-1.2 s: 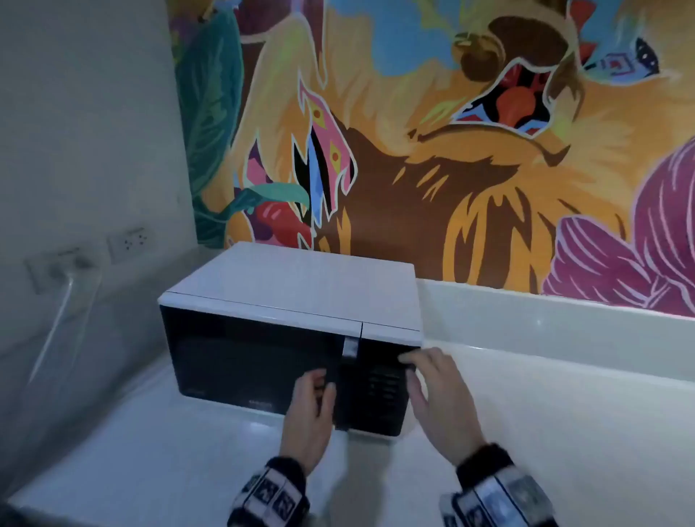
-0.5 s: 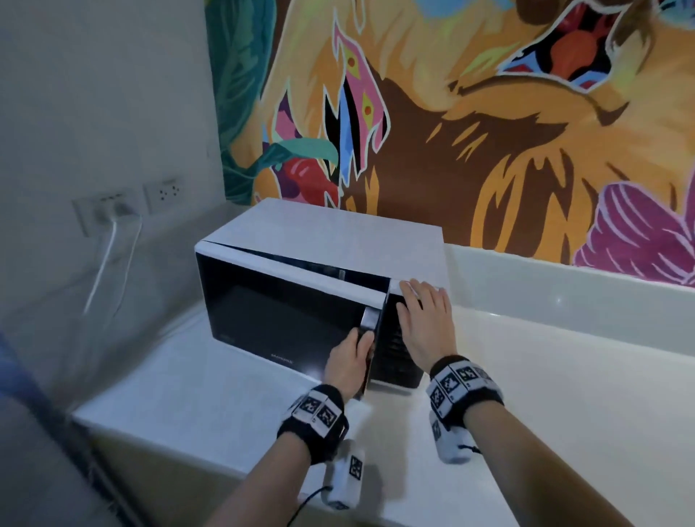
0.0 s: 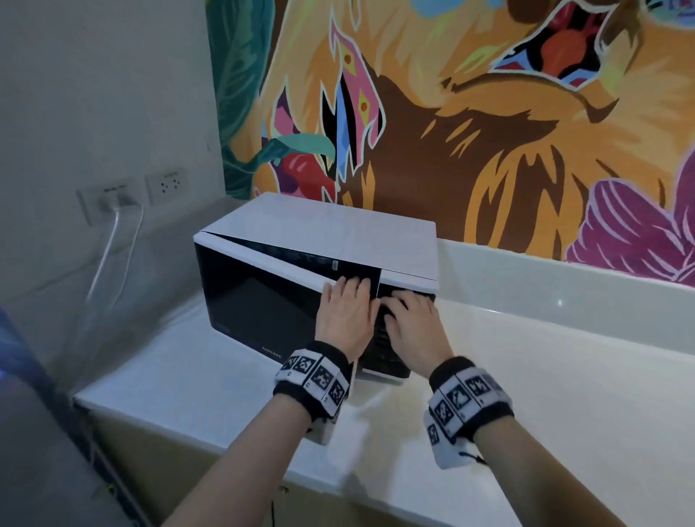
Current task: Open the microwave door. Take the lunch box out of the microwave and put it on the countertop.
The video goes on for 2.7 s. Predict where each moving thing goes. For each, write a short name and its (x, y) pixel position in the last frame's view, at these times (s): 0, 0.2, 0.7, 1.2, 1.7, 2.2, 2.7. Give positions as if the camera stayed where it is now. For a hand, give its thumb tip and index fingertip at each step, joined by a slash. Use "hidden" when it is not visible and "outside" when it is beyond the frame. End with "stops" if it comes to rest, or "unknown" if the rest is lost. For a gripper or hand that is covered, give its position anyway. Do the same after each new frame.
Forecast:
black microwave door: (278, 312) (264, 319) (125, 360) (160, 312) stops
lidded plastic lunch box: hidden hidden (305, 289) (305, 289) (304, 297) (330, 356) (534, 446)
left hand: (375, 299)/(365, 287) (353, 314)/(340, 328) (150, 379)/(106, 348) (284, 301)/(282, 288) (286, 278)/(281, 280) (323, 356)/(289, 327) (520, 438)/(485, 403)
right hand: (390, 315)/(382, 302) (366, 355)/(355, 342) (305, 340)/(302, 331) (320, 286)/(331, 290) (322, 288)/(314, 293) (362, 363)/(363, 350) (573, 452)/(574, 447)

